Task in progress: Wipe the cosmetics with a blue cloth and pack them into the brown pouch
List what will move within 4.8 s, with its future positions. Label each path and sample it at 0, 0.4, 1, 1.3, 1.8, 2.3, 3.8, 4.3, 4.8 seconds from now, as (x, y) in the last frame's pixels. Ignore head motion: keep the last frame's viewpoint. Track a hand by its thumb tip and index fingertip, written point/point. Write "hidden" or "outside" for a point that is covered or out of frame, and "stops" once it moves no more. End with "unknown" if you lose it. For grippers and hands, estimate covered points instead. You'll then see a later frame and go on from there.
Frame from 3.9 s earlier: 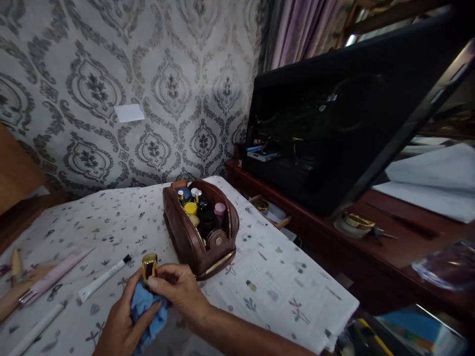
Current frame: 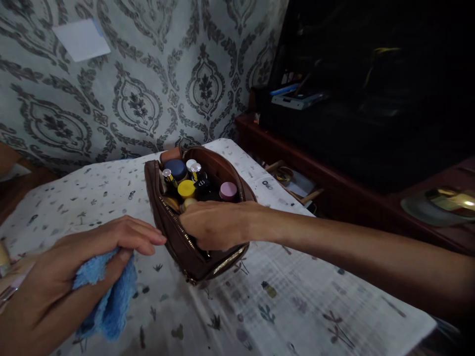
blue cloth: hidden (121, 301) (123, 306) (120, 310) (133, 312) hidden (35, 324) outside outside
right hand: (199, 236)/(197, 245) (189, 237)/(179, 239) (199, 239)/(191, 243) (206, 236)/(198, 236) (204, 229)/(196, 224) (210, 229)/(195, 223) (177, 300)/(206, 321) (100, 344)/(133, 353) (118, 274)/(100, 305)

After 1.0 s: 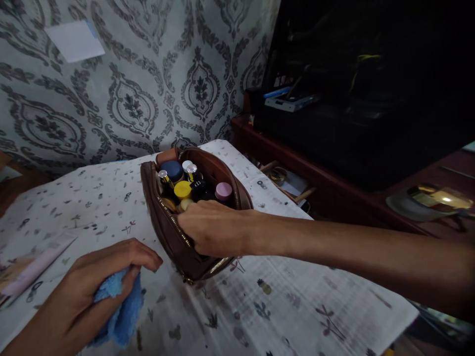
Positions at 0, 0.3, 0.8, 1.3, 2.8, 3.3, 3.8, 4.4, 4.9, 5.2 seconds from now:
blue cloth: (120, 307) (117, 312) (130, 313) hidden (28, 330) outside outside outside outside (23, 263)
left hand: (135, 274)/(152, 269) (131, 281)/(144, 270) (136, 297)/(153, 280) unknown
right hand: (196, 238)/(188, 243) (203, 235)/(194, 236) (201, 228)/(193, 225) (206, 229)/(191, 223) (174, 299)/(203, 318) (96, 347)/(130, 354) (115, 277)/(96, 308) (101, 295)/(99, 307) (99, 300)/(100, 311) (97, 304)/(98, 316)

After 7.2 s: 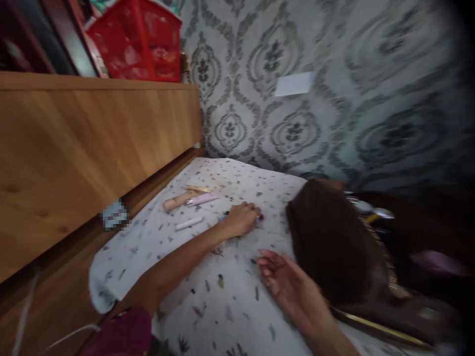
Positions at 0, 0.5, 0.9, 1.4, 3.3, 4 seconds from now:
blue cloth: (251, 226) (263, 237) (268, 255) (245, 260) hidden (249, 271)
dark red lip gloss tube: (259, 216) (266, 225) (273, 245) (277, 255) (255, 257) (266, 254)
left hand: (255, 220)/(258, 216) (256, 235)/(260, 225) (273, 259)/(269, 244) (256, 234)/(257, 237) unknown
right hand: (279, 257)/(264, 254) (267, 251)/(265, 241) (266, 253)/(261, 248) (281, 254)/(275, 254) (277, 275)/(255, 263) (276, 263)/(277, 256)

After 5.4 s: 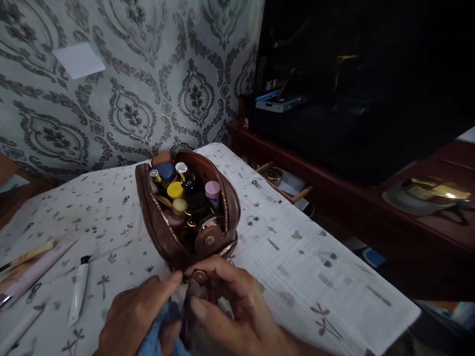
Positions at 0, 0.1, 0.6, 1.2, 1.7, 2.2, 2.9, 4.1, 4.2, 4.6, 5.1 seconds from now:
blue cloth: (160, 331) (157, 306) (163, 281) (163, 280) (164, 284) (158, 279) (160, 318) (55, 298) (35, 300) (25, 310) (59, 352)
dark red lip gloss tube: (193, 300) (200, 293) (186, 221) (182, 218) (182, 218) (182, 218) hidden hidden hidden hidden hidden
pale pink cylindrical cosmetic stick: (20, 329) (20, 329) (20, 329) (20, 329) (20, 329) (20, 329) (20, 329) (20, 329) (31, 327) (74, 319) (129, 308)
left hand: (166, 301)/(172, 261) (163, 290)/(171, 250) (163, 269)/(174, 243) (161, 274)/(168, 242) (160, 275)/(169, 245) (161, 278)/(174, 250) (165, 327)/(167, 290) (40, 311)/(50, 297) (16, 319)/(30, 302) (14, 324)/(18, 319) (64, 330)/(79, 300)
right hand: (190, 302)/(187, 286) (205, 282)/(200, 258) (189, 217)/(183, 203) (195, 208)/(182, 206) (210, 239)/(191, 225) (224, 269)/(211, 257) (200, 278)/(187, 262) (77, 331)/(107, 300) (71, 337)/(103, 307) (78, 338)/(99, 316) outside/(68, 348)

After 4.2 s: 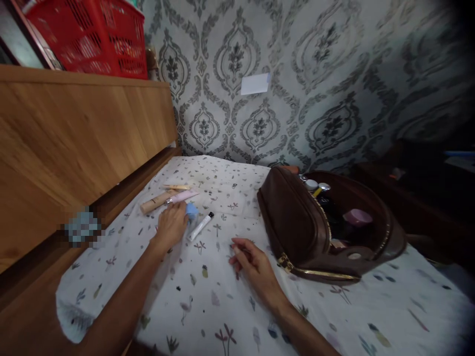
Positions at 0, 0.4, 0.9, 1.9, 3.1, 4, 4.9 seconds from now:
blue cloth: (191, 212) (185, 213) (221, 246) (208, 229) (225, 247) (225, 249) (317, 257)
pale pink cylindrical cosmetic stick: (169, 226) (192, 238) (228, 258) (226, 237) (242, 243) (258, 256) (368, 259)
left hand: (185, 215)/(187, 211) (181, 217)/(180, 215) (230, 237)/(230, 228) (217, 220)/(214, 235) (240, 247)/(231, 252) (240, 248)/(235, 242) (282, 241)/(344, 239)
right hand: (232, 244)/(230, 243) (229, 248)/(226, 246) (226, 261)/(220, 248) (239, 251)/(233, 246) (252, 241)/(251, 245) (285, 259)/(275, 255) (469, 262)/(443, 242)

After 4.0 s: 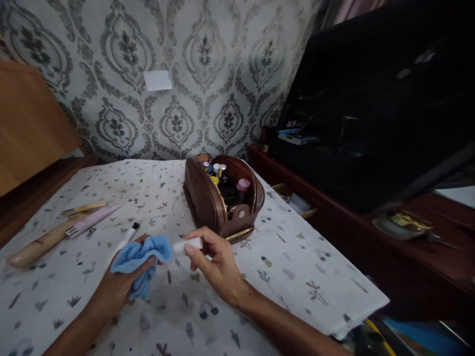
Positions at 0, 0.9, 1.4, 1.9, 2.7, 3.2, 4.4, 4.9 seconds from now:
blue cloth: (141, 260) (215, 228) stops
pale pink cylindrical cosmetic stick: (186, 246) (267, 197) (251, 188) (244, 195) (234, 210) hidden (228, 204) (229, 206)
left hand: (155, 251)/(155, 246) (193, 225)/(226, 206) (197, 225)/(225, 208) (200, 225)/(225, 206) (202, 224)/(224, 206) (202, 226)/(222, 209) (200, 223)/(224, 205) (200, 223)/(225, 205)
right hand: (184, 245)/(182, 243) (274, 196)/(264, 188) (255, 186)/(250, 177) (242, 194)/(237, 191) (238, 213)/(241, 215) (231, 207)/(227, 212) (226, 196)/(231, 203) (229, 197)/(227, 202)

